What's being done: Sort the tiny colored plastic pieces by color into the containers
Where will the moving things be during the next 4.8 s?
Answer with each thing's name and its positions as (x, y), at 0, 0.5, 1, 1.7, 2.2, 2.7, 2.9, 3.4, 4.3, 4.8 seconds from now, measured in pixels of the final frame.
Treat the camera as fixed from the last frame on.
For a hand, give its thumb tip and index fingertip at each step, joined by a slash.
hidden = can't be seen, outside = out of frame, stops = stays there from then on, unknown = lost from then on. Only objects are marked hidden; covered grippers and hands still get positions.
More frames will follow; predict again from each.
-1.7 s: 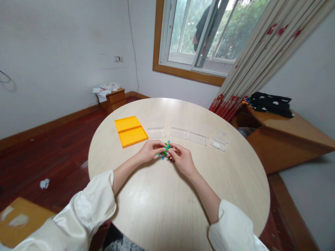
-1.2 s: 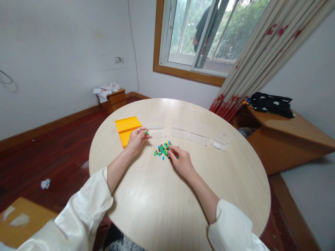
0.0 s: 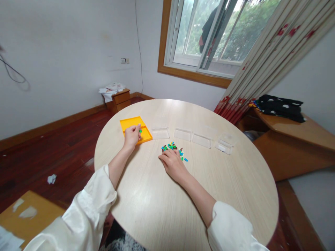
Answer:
flat green plastic brick: (140, 131) (143, 131) (145, 131) (145, 132) (144, 136) (143, 140) stops
tiny green plastic piece: hidden hidden hidden hidden hidden hidden hidden hidden (160, 139) (150, 137)
left hand: (142, 123)/(140, 132) (143, 126)/(142, 129) (144, 130)/(144, 129) (145, 129)/(142, 128) (143, 130)/(142, 130) (144, 129)/(142, 129) (149, 131)/(148, 131) (172, 155)/(171, 156) (159, 139)/(158, 139) (141, 130)/(143, 127)
right hand: (162, 158)/(158, 159) (163, 157)/(159, 158) (166, 156)/(160, 154) (179, 149)/(174, 148) (188, 146)/(184, 145) (185, 148)/(181, 149) (181, 149)/(178, 150) (172, 153)/(169, 154) (174, 152)/(171, 149) (175, 151)/(171, 151)

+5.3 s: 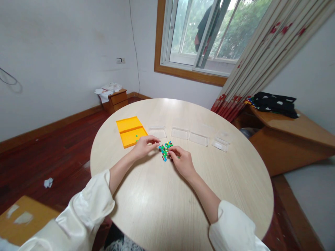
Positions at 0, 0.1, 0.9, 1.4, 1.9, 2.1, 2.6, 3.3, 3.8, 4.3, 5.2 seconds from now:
flat green plastic brick: (138, 141) (138, 141) (138, 141) (138, 141) (138, 141) (138, 141) (138, 141) (138, 141) (138, 141) (145, 146) (156, 154)
tiny green plastic piece: (137, 136) (137, 136) (137, 136) (137, 136) (137, 136) (137, 136) (137, 136) (137, 136) (137, 136) (143, 141) (153, 150)
tiny green plastic piece: hidden hidden (157, 138) (148, 138) (140, 138) (137, 138) (137, 138) (137, 138) (137, 138) hidden hidden
left hand: (159, 144)/(160, 144) (164, 151)/(166, 149) (156, 140)/(157, 140) (143, 134)/(143, 135) (152, 138)/(153, 138) (156, 142)/(156, 143) (156, 142)/(155, 145) (153, 190)/(156, 158) (132, 134)/(136, 131) (136, 141)/(140, 143) (149, 144)/(152, 142)
right hand: (169, 151)/(167, 152) (169, 152)/(167, 152) (168, 155)/(163, 155) (166, 157)/(163, 158) (167, 155)/(167, 158) (167, 155)/(167, 158) (169, 153)/(167, 155) (178, 183)/(186, 160) (178, 182)/(186, 161) (180, 181)/(187, 161) (182, 180)/(189, 160)

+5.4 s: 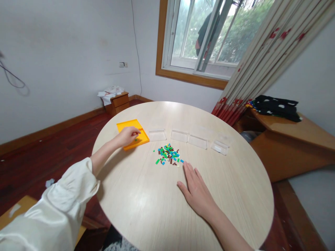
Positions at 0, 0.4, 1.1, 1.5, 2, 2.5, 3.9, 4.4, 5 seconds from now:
long green plastic brick: hidden hidden hidden hidden hidden hidden (166, 146) (138, 129) (138, 132)
left hand: (139, 137)/(142, 137) (137, 139)/(139, 141) (164, 153)/(170, 149) (160, 163)/(159, 145) (156, 178)/(152, 153) (171, 148)/(171, 142) (166, 148)/(165, 148) (136, 126)/(137, 129) (147, 131)/(148, 133)
right hand: (179, 182)/(186, 163) (179, 180)/(181, 161) (169, 154)/(164, 148) (177, 170)/(181, 152) (179, 180)/(185, 162) (174, 151)/(175, 144) (170, 150)/(168, 151) (166, 154)/(161, 150) (165, 154)/(160, 151)

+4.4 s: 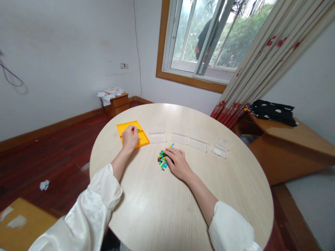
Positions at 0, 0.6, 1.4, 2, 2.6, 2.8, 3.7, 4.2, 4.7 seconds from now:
long green plastic brick: (139, 130) (139, 133) (138, 138) stops
left hand: (136, 128)/(137, 131) (147, 133)/(149, 135) (165, 153)/(166, 149) (159, 139)/(161, 141) (133, 131)/(137, 130) (132, 131)/(134, 130) (164, 146)/(168, 151) (163, 146)/(169, 151) (163, 144)/(168, 148)
right hand: (166, 157)/(162, 152) (166, 157)/(160, 154) (169, 153)/(166, 153) stops

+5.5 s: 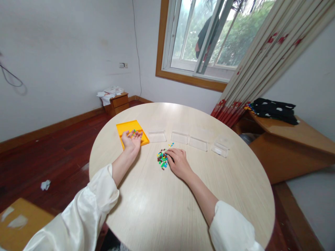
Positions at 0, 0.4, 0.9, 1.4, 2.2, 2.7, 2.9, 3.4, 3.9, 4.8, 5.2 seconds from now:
tiny green plastic piece: hidden hidden hidden (161, 149) (136, 133) (138, 134) (139, 135) stops
left hand: (129, 132)/(132, 131) (131, 131)/(131, 131) (160, 141)/(163, 142) (161, 143)/(165, 147) (129, 131)/(130, 130) (145, 134)/(144, 134) (155, 138)/(154, 139) (164, 150)/(168, 149) (160, 142)/(162, 144) (141, 133)/(141, 132) (157, 142)/(158, 142)

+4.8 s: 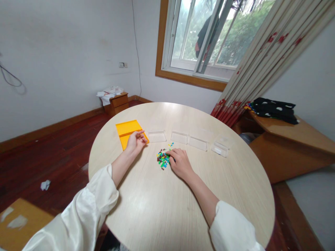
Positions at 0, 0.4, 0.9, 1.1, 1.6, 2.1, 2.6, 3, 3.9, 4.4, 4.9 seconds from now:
left hand: (141, 133)/(141, 132) (157, 142)/(158, 142) (158, 143)/(159, 142) (158, 144)/(159, 143) (159, 144)/(159, 143) (159, 142)/(160, 143) (160, 144)/(166, 147) (156, 140)/(161, 141) (145, 135)/(147, 133) (159, 141)/(165, 147) (154, 141)/(156, 142)
right hand: (171, 156)/(165, 155) (171, 156)/(165, 154) (169, 156)/(165, 155) (171, 155)/(165, 153) (172, 156)/(165, 154) (173, 156)/(166, 152) (167, 157)/(159, 149) (168, 155)/(162, 149) (172, 157)/(165, 157) (169, 156)/(162, 152) (170, 157)/(165, 158)

